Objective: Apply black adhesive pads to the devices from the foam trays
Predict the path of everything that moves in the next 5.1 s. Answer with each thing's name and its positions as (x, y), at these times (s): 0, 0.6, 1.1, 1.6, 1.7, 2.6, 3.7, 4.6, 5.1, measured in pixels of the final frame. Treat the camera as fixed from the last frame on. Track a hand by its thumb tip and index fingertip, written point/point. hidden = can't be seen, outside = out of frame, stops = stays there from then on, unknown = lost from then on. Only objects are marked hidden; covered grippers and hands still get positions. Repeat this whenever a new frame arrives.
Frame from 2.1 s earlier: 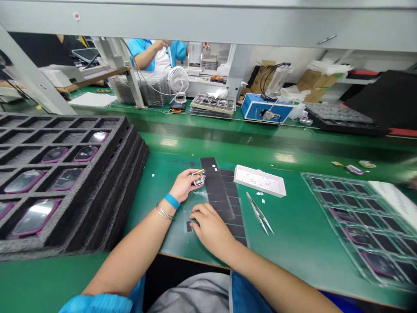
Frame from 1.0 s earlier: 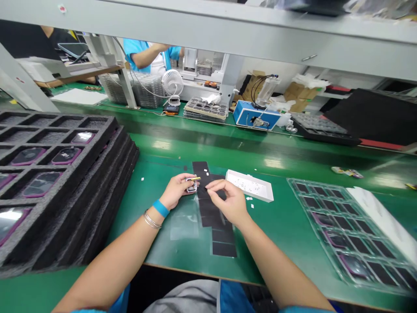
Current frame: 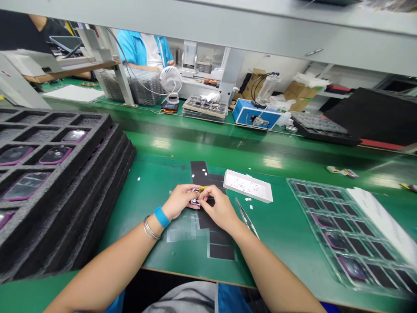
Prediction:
purple watch case with battery: (196, 197) (199, 196) (200, 196) (201, 193) (202, 193) (35, 140) (81, 111) (74, 111) (80, 113)
left hand: (204, 195)/(206, 189) (204, 195)/(206, 190) (201, 195)/(206, 187) (205, 196)/(206, 183) (205, 196)/(204, 181) (65, 153)/(76, 120) (93, 120)/(82, 103) (89, 116)/(69, 101) (92, 119)/(76, 100)
right hand: (201, 200)/(202, 198) (206, 190)/(206, 191) (204, 195)/(198, 197) (201, 200)/(202, 183) (200, 200)/(200, 186) (203, 194)/(203, 186) (205, 194)/(202, 187) (198, 202)/(196, 191) (191, 219)/(194, 194)

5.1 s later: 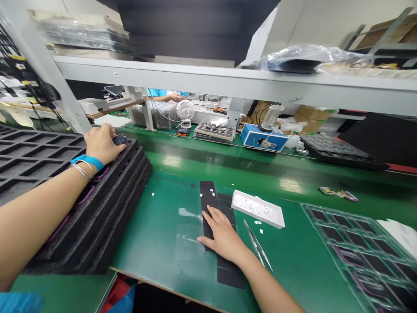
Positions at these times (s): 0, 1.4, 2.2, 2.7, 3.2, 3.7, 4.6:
sheet of black adhesive pads: (208, 211) (207, 210) (208, 213) (206, 212) (209, 213) (223, 221) (267, 247)
left hand: (126, 144)/(117, 130) (124, 143)/(114, 133) (124, 140)/(115, 127) (131, 139)/(110, 134) (189, 266)/(198, 253) (199, 253)/(211, 241) (209, 267)/(225, 247)
right hand: (199, 237)/(202, 212) (207, 211)/(205, 199) (212, 237)/(207, 215) (216, 221)/(218, 203) (217, 220)/(217, 209) (230, 235)/(229, 225) (271, 260)/(263, 228)

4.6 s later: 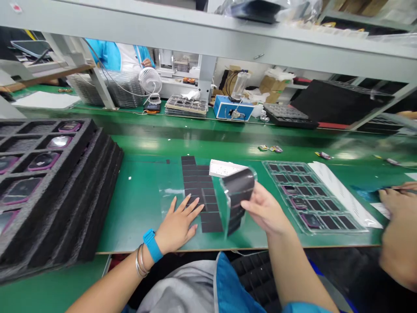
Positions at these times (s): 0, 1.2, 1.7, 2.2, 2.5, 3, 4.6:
green watch case: (264, 148) (264, 148) (264, 148) (237, 159) (221, 166) (195, 177) (12, 122)
sheet of black adhesive pads: (237, 197) (198, 192) stops
clear plastic backing film: (171, 204) (165, 215) (180, 207) stops
left hand: (195, 225)/(206, 207) (149, 168)/(144, 170) (183, 189)/(181, 175) (180, 187)/(181, 171) (180, 178)/(182, 164) (196, 194)/(184, 162) (28, 122)/outside
right hand: (239, 203)/(233, 183) (174, 221)/(171, 216) (189, 198)/(192, 179) unknown

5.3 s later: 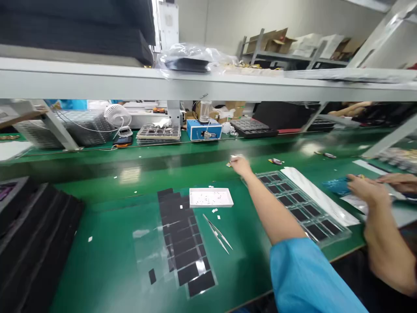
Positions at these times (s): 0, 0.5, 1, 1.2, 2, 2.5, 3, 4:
purple watch case with battery: (232, 160) (226, 168) (165, 230) (167, 235) (161, 231) (161, 234) (160, 231) (161, 231)
right hand: (228, 165)/(227, 164) (224, 170)/(222, 168) (161, 237)/(156, 226) (161, 241)/(157, 232) (161, 241)/(158, 242) (160, 243)/(160, 244) (174, 226)/(172, 229) (164, 241)/(160, 244)

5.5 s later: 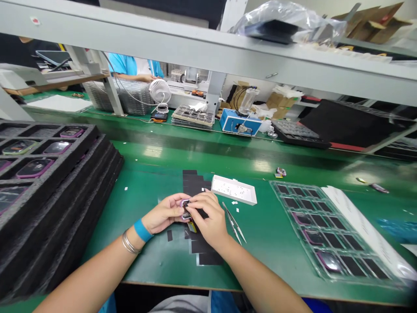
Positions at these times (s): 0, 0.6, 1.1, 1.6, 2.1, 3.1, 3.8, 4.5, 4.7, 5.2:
purple watch case with battery: (186, 210) (184, 204) (183, 205) (186, 213) (179, 204) (180, 204) (183, 209) stops
small black adhesive pad: (169, 235) (169, 235) (169, 235) (169, 235) (169, 237) (169, 234) (184, 211) (183, 211) hidden hidden
left hand: (186, 211)/(191, 200) (182, 207)/(187, 196) (182, 205)/(187, 196) (192, 212)/(194, 206) (181, 201)/(181, 198) (182, 203)/(182, 198) (190, 205)/(191, 200) stops
right hand: (192, 205)/(189, 209) (187, 214)/(189, 195) (198, 210)/(192, 204) (192, 203)/(186, 200) (172, 234)/(168, 235) (174, 228)/(172, 232) (185, 210)/(190, 208) (186, 210)/(188, 206) (188, 203)/(191, 194) (189, 201)/(188, 201)

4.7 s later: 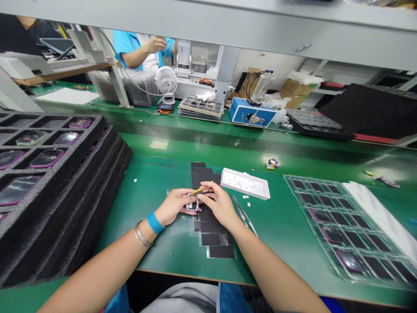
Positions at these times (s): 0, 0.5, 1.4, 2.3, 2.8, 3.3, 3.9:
purple watch case with battery: (193, 203) (193, 201) (195, 198) (134, 195) (101, 163) (52, 116) (52, 116)
purple watch case with battery: (272, 163) (272, 163) (272, 163) (272, 163) (272, 163) (264, 153) (257, 146)
left hand: (200, 199)/(201, 194) (199, 200)/(202, 193) (200, 197)/(203, 190) (114, 216)/(125, 180) unknown
right hand: (198, 196)/(201, 187) (199, 193)/(198, 194) (195, 204)/(194, 186) (201, 192)/(202, 184) (204, 192)/(202, 185) (247, 157)/(243, 155) (250, 152)/(253, 145)

